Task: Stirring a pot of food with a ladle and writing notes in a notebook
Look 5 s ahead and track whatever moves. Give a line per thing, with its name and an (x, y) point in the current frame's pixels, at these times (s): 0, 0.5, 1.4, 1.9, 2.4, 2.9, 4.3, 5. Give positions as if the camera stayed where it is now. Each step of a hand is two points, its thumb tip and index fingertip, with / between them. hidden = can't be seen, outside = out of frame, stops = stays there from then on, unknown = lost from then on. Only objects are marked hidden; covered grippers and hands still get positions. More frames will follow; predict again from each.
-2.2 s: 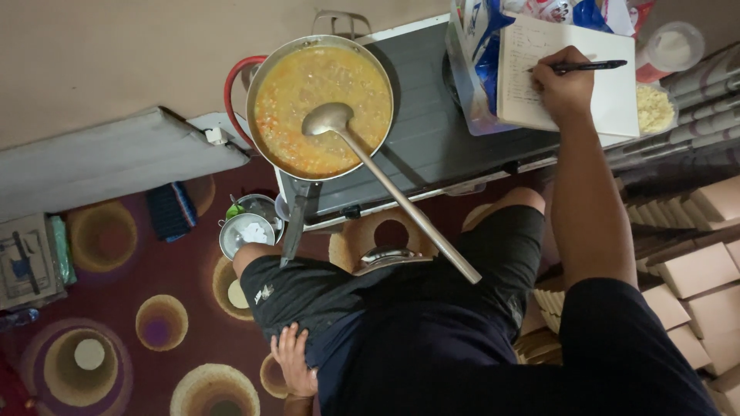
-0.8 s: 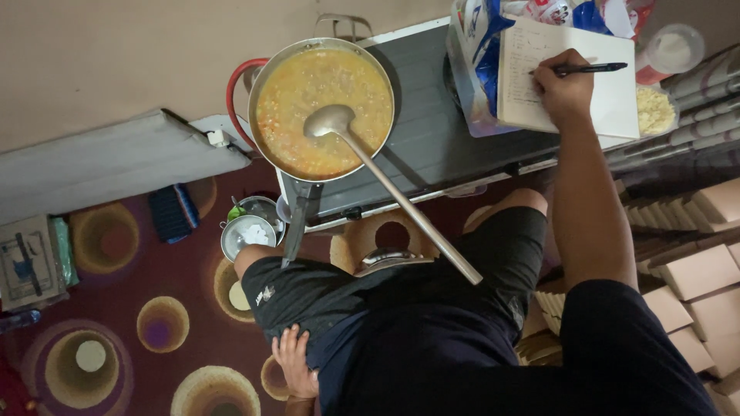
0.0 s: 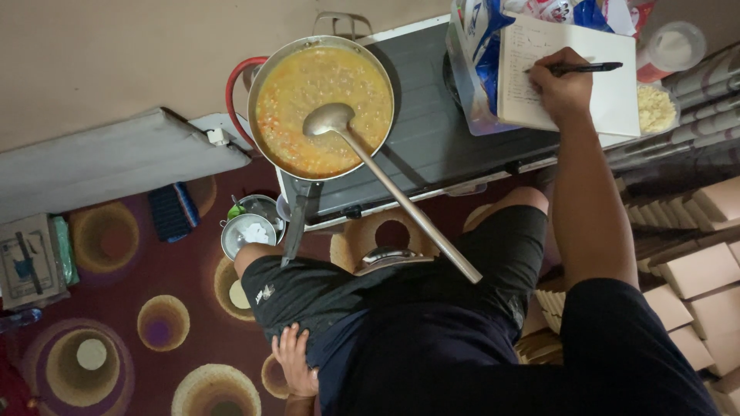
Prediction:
right hand: (531, 69)/(539, 67) (535, 69)/(540, 67) (533, 67)/(539, 64) (536, 64)/(542, 65) (549, 64)/(557, 64) (538, 66)/(546, 66) stops

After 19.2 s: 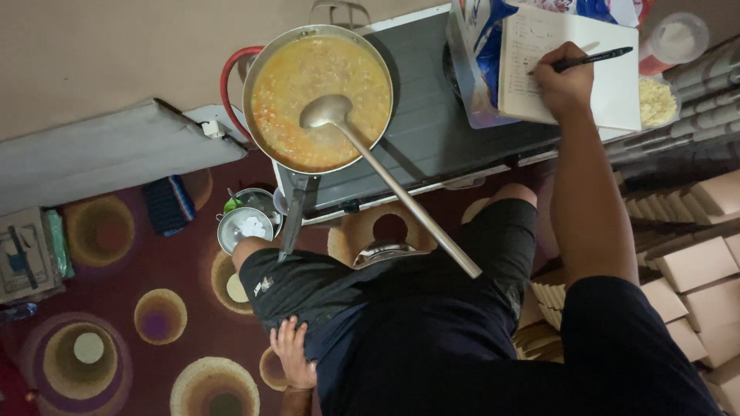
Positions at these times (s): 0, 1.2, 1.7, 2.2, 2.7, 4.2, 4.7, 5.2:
black pen: (582, 60) (586, 59) (636, 61) (619, 86) (609, 78) (580, 72) stops
right hand: (540, 68)/(544, 66) (545, 64)/(548, 64) (592, 51)/(602, 51) (581, 79)/(585, 78) (571, 76)/(574, 71) (538, 70)/(545, 67) stops

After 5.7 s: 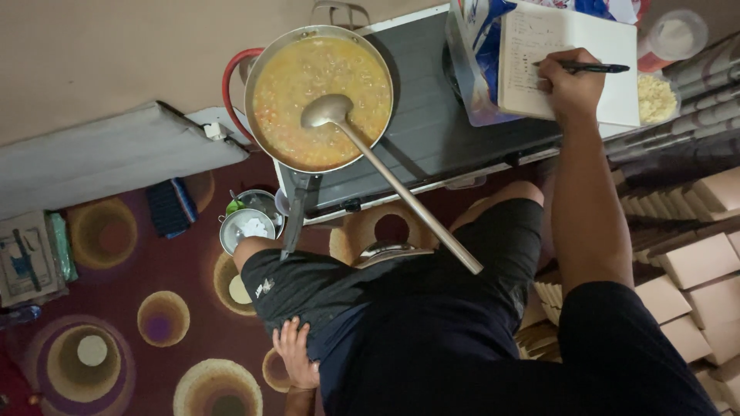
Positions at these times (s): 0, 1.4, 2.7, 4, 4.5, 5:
black pen: (583, 67) (591, 67) (584, 70) (627, 81) stops
right hand: (543, 63)/(550, 63) (549, 71)/(557, 69) (541, 73)/(547, 69) (586, 78)/(595, 73) stops

